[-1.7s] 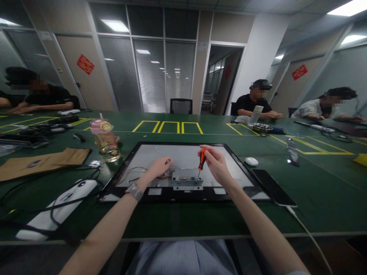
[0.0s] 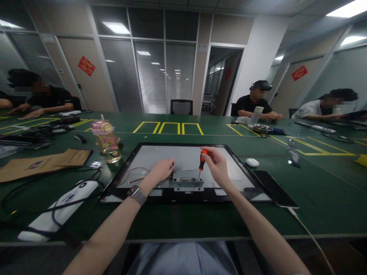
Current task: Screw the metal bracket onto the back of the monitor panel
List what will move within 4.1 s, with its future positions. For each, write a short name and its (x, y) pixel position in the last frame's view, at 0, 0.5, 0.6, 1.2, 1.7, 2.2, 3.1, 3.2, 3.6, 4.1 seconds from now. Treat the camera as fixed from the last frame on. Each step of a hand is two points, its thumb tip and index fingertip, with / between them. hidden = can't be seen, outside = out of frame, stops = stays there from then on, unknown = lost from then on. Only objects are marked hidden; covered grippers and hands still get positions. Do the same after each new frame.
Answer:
right hand: (203, 154)/(201, 149) (202, 156)/(200, 152) (202, 156)/(202, 154) (200, 158)/(198, 150) (201, 156)/(201, 152) (204, 155)/(198, 148) (205, 155)/(200, 150) (203, 156)/(200, 153) (203, 155)/(199, 152) (201, 159)/(194, 153)

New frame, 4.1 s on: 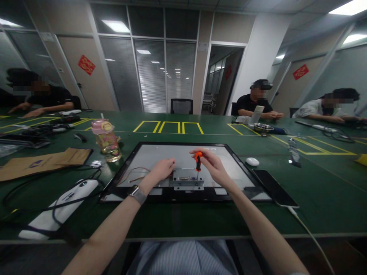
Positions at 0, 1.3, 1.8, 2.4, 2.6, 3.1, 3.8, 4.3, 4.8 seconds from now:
right hand: (201, 158)/(194, 153) (198, 159)/(196, 151) (198, 160)/(196, 152) (200, 157)/(198, 150) stops

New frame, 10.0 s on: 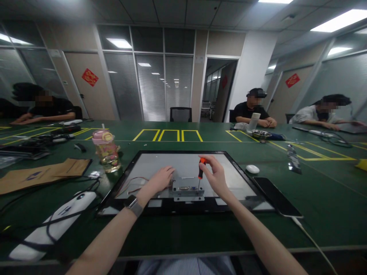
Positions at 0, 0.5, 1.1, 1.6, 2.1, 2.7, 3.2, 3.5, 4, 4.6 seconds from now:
orange and black screwdriver: (201, 173) (204, 174) (201, 171) (201, 172) (199, 173) (190, 176) (189, 175) (189, 175) stops
left hand: (172, 174)/(175, 170) (172, 174)/(175, 170) (172, 174)/(175, 170) (172, 175)/(175, 170) (172, 175)/(175, 170) (172, 175)/(175, 170) (172, 175)/(176, 170) (172, 175)/(175, 170) (172, 175)/(175, 170) (177, 180)/(178, 178)
right hand: (202, 163)/(199, 158) (202, 162)/(203, 160) (204, 161)/(199, 156) (203, 162)/(199, 158) (200, 167)/(196, 156) (193, 172)/(194, 162) (193, 169)/(192, 163) (198, 165)/(194, 160) (199, 165)/(193, 162) (200, 165)/(196, 162)

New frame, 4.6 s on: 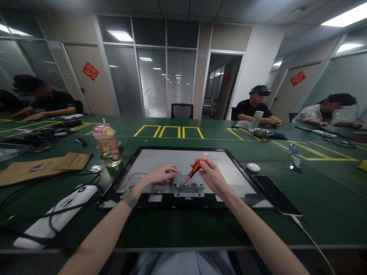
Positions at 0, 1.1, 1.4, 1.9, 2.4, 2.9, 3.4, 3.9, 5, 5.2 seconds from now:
orange and black screwdriver: (192, 173) (190, 172) (191, 172) (190, 172) (189, 172) (189, 172) (202, 170) stops
left hand: (177, 176)/(178, 174) (174, 190)/(179, 175) stops
right hand: (201, 161)/(197, 159) (199, 162)/(192, 158) (196, 165)/(193, 159) (196, 165)/(194, 157) (193, 169)/(192, 158) (195, 169)/(192, 157) (200, 163)/(202, 154) (201, 163)/(201, 155) (206, 158)/(202, 159) (204, 161)/(200, 159)

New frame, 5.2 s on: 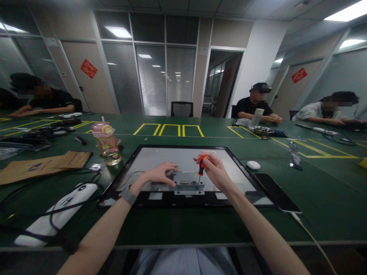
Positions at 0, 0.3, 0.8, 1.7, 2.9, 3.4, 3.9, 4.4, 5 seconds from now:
right hand: (204, 159)/(200, 157) (203, 159)/(202, 160) (202, 160)/(200, 156) (198, 166)/(196, 155) stops

